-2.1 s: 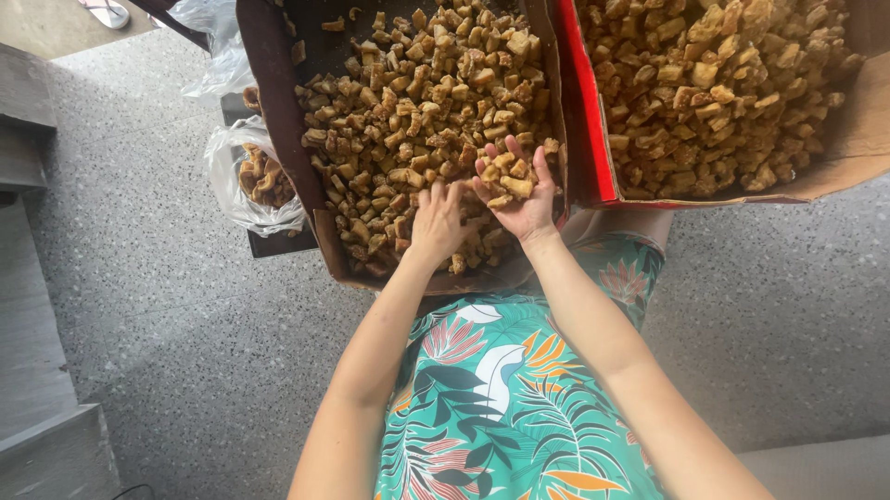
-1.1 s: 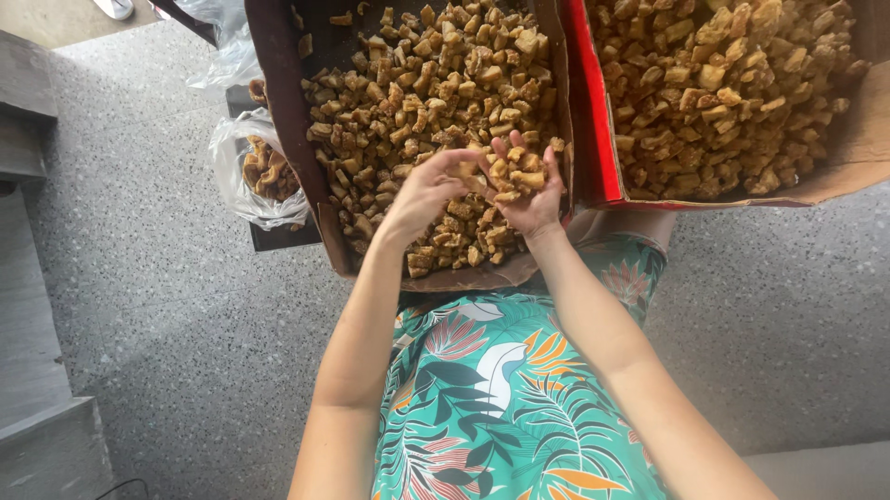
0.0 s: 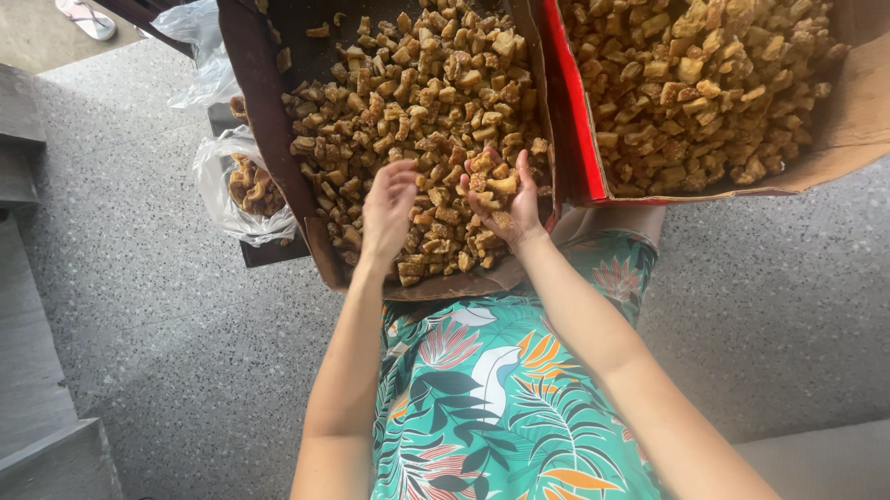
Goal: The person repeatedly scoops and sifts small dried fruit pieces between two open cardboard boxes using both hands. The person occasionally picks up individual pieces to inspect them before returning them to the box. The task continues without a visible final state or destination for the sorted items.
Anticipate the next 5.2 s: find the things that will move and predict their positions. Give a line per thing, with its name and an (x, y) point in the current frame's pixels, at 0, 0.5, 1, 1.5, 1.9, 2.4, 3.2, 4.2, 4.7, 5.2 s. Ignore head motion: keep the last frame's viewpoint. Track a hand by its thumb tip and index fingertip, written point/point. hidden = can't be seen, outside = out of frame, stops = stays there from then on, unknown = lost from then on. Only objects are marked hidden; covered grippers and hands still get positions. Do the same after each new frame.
handful of golden-brown dried pieces: (492, 186) (684, 13) hidden hidden hidden hidden hidden hidden hidden hidden
handful of golden-brown dried pieces: hidden hidden hidden hidden (464, 195) (482, 189) (476, 199) (483, 195) (478, 201) (494, 184)
left hand: (415, 187)/(412, 166) (412, 255)/(373, 208) (414, 255)/(374, 215) (424, 245)/(401, 213) (466, 214)/(458, 177) (454, 209)/(457, 185) (453, 184)/(453, 164) (428, 195)/(430, 182) (454, 188)/(447, 168) (449, 211)/(432, 163)
right hand: (527, 150)/(492, 150) outside/(652, 4) unknown

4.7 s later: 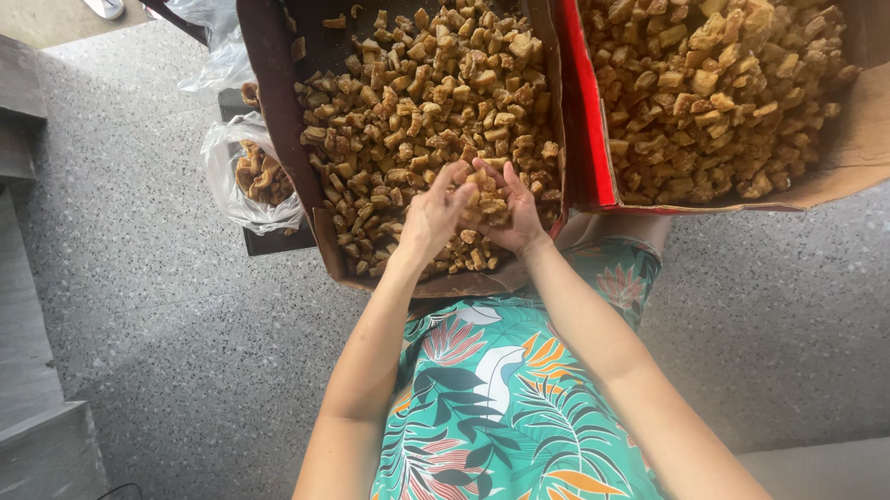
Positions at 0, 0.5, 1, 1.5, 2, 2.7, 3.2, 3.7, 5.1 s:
handful of golden-brown dried pieces: (485, 199) (502, 182) (503, 180) (473, 202) (479, 197) (495, 185) (657, 53) hidden hidden
left hand: (463, 184)/(456, 164) (455, 208)/(440, 158) (440, 198)/(431, 180) (455, 195)/(457, 186) (466, 192)/(463, 178) (464, 198)/(470, 162) (427, 243)/(418, 209) (440, 255)/(426, 210) (445, 201)/(444, 182)
right hand: (512, 163)/(477, 161) (531, 153)/(510, 151) (531, 151)/(510, 150) (483, 182)/(465, 177) (488, 179)/(475, 175) (524, 156)/(497, 150) (677, 12)/(668, 11) unknown

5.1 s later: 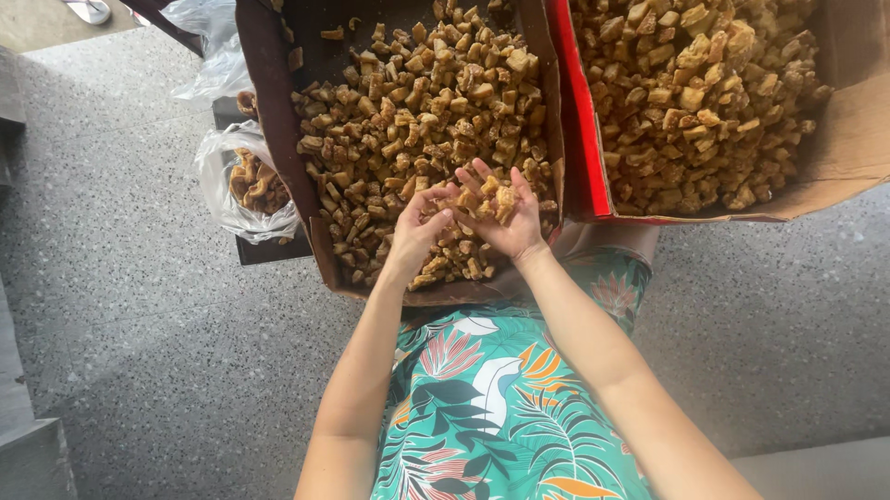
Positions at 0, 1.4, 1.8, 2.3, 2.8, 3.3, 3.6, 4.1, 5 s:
handful of golden-brown dried pieces: (488, 201) (490, 205) (507, 202) (509, 199) (497, 197) (496, 197) (497, 201) (493, 200) (505, 196)
left hand: (448, 210)/(447, 191) (455, 209)/(457, 174) (455, 198)/(449, 163) (458, 257)/(453, 234) (450, 215)/(449, 189) (449, 180)/(443, 164) (483, 188)/(484, 171) (428, 179)/(444, 164) (424, 208)/(422, 199)
right hand: (516, 168)/(476, 159) (520, 173)/(481, 172) (529, 168)/(505, 168) (531, 165)/(509, 159) (534, 165)/(495, 157) (521, 169)/(493, 165) (516, 173)/(486, 168) (519, 173)/(487, 165) (535, 164)/(508, 156)

